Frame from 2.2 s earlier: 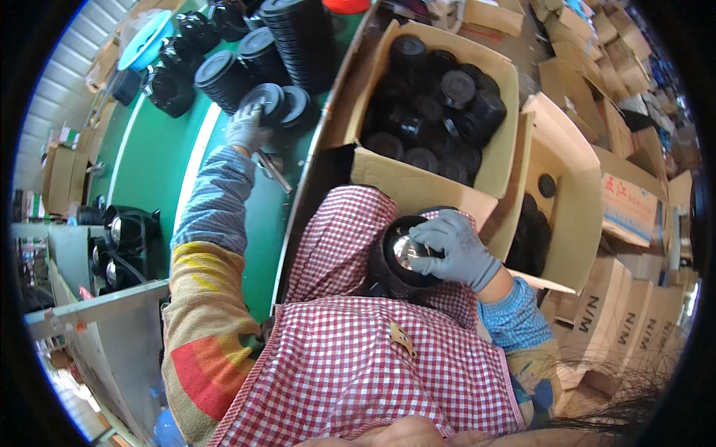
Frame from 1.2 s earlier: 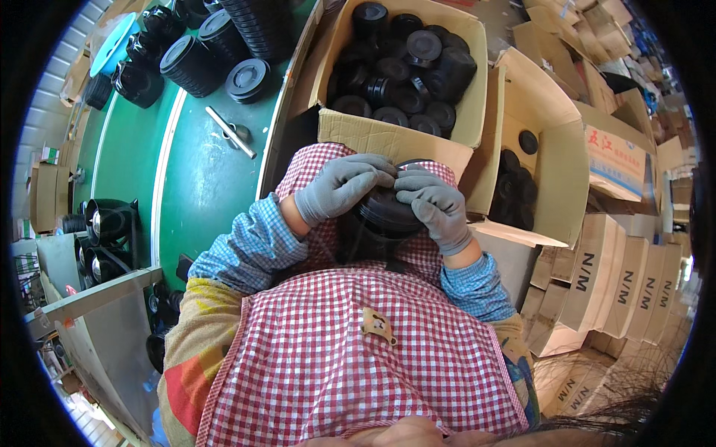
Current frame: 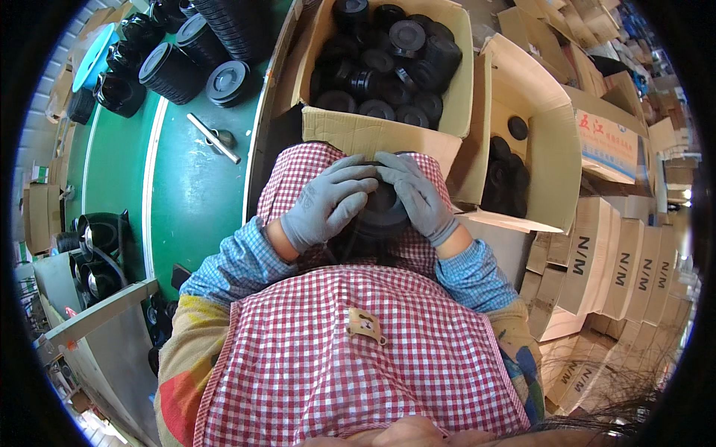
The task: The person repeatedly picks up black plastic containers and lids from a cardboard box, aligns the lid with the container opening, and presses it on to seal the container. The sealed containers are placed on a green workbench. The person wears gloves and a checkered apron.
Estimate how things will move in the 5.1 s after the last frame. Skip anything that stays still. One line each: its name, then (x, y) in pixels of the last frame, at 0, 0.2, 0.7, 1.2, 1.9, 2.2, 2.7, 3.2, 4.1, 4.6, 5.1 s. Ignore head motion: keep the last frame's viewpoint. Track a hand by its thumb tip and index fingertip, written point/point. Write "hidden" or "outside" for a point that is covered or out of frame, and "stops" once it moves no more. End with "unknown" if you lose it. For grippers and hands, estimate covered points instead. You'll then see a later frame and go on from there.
black thermos jug: (373, 227) (373, 227) (373, 227) (373, 227) (373, 227) (373, 227) (373, 227) (373, 227) (369, 212) (356, 215) (361, 215)
round black lid: (379, 203) (374, 204) (371, 156) (224, 75) stops
round black lid: (154, 63) (154, 63) (154, 63) (154, 63) (316, 121) (377, 175) (378, 197) (375, 201) (376, 192) (363, 192) hidden
left hand: (365, 200)/(374, 186) (361, 193)/(373, 182) (365, 188)/(373, 149) (223, 84)/(215, 76) (275, 142)/(301, 106) (341, 150)/(367, 142) (358, 180)/(373, 175) (360, 188)/(374, 180) (377, 163)/(382, 153) (403, 160)/(397, 153) (422, 169)/(411, 161)
right hand: (395, 182)/(379, 168) (395, 186)/(380, 172) (404, 149)/(389, 113) (405, 138)/(392, 133) (409, 111)/(377, 92) (404, 174)/(384, 170) (390, 192)/(393, 195) (391, 191)/(384, 194) (396, 221)/(367, 162) (358, 250)/(323, 197) (317, 252)/(281, 219)

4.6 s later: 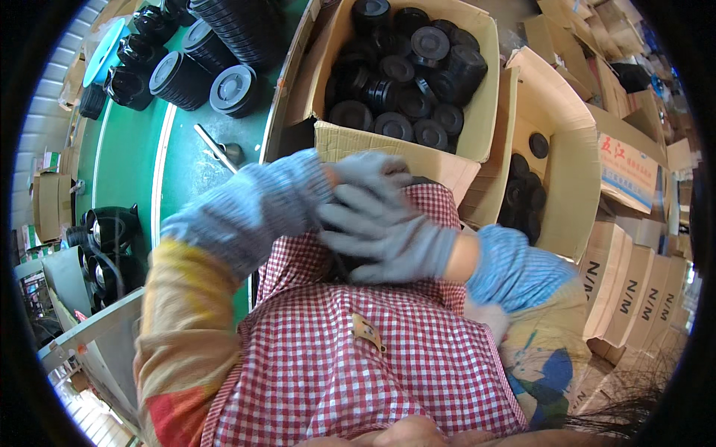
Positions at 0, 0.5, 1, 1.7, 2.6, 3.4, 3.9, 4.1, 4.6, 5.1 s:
black thermos jug: (364, 248) (369, 249) (375, 249) hidden (367, 239) (367, 239) (367, 239) (367, 239) (367, 239) (253, 199)
metal T-handle wrench: (223, 151) (223, 151) (223, 151) (223, 151) (223, 151) (377, 201) (389, 212) (369, 196) (415, 188) (338, 95)
left hand: (415, 192)/(411, 181) (436, 201)/(425, 190) (422, 213)/(424, 205) (419, 211)/(406, 201) (183, 139)/(200, 115) (338, 192)/(336, 174) (366, 189)/(362, 182) (375, 171)/(367, 176) (345, 167)/(358, 141) (238, 223)/(234, 206)
right hand: (361, 289)/(329, 232) (321, 289)/(285, 258) (361, 267)/(334, 248) (342, 276)/(315, 240) (447, 189)/(448, 152) (412, 210)/(403, 178) (408, 228)/(391, 175) (381, 275)/(347, 224) (426, 226)/(430, 167) (375, 118)/(354, 75)

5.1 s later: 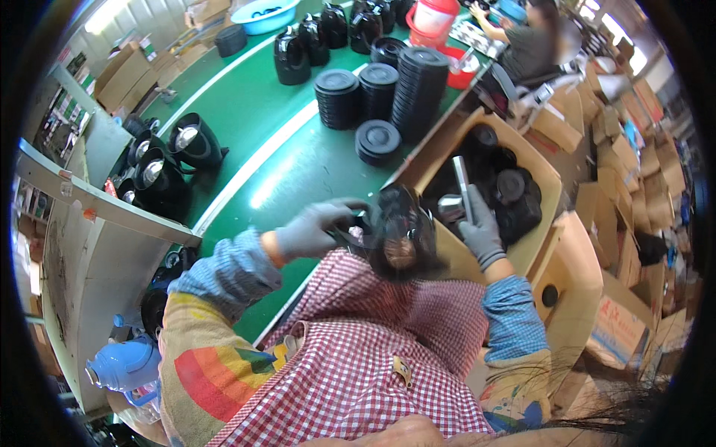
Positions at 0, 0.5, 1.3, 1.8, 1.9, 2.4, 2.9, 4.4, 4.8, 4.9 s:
black thermos jug: (397, 232) (254, 74) (260, 69) stops
metal T-handle wrench: (459, 197) (341, 173) stops
black thermos jug: (196, 142) (196, 142) (191, 143) (402, 218) (442, 272) (436, 318) (434, 308) (428, 325) stops
round black lid: (336, 82) (336, 82) (336, 82) (336, 82) (336, 82) (336, 82) (336, 82) (442, 315) stops
left hand: (348, 241)/(358, 227) (256, 88)/(250, 90) (203, 154)/(192, 142) (360, 245)/(364, 224) (391, 284)/(401, 271) (393, 300)/(409, 302) (338, 123)/(335, 105) (444, 297)/(448, 299) (452, 292)/(453, 298) (452, 295)/(454, 299)
right hand: (467, 224)/(469, 187) (350, 201)/(347, 169) (443, 257)/(444, 238) (486, 285)/(494, 262) (499, 291)/(503, 261) (468, 316)/(468, 297) (428, 324)/(427, 299) (456, 316)/(452, 313) stops

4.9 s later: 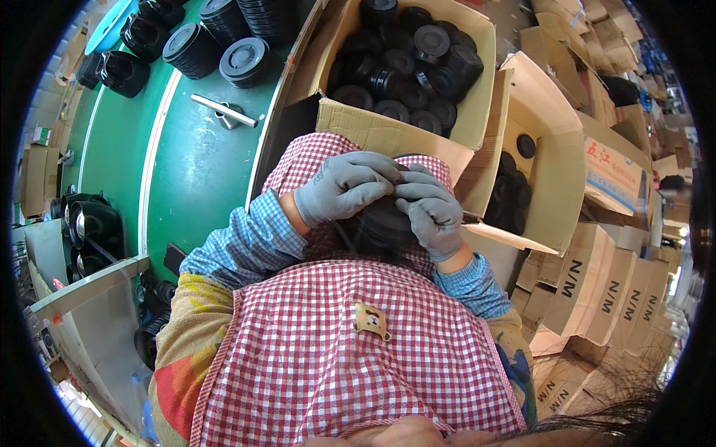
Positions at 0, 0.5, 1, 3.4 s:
black thermos jug: (378, 231) (378, 231) (370, 224) (355, 227)
round black lid: (388, 215) (387, 214) (382, 203) (367, 204)
left hand: (381, 188)/(391, 190) (384, 208)/(387, 200) (365, 191)/(383, 179) (402, 176)/(398, 172)
right hand: (404, 205)/(404, 208) (414, 207)/(397, 191) (398, 229)/(400, 165) (371, 249)/(337, 221)

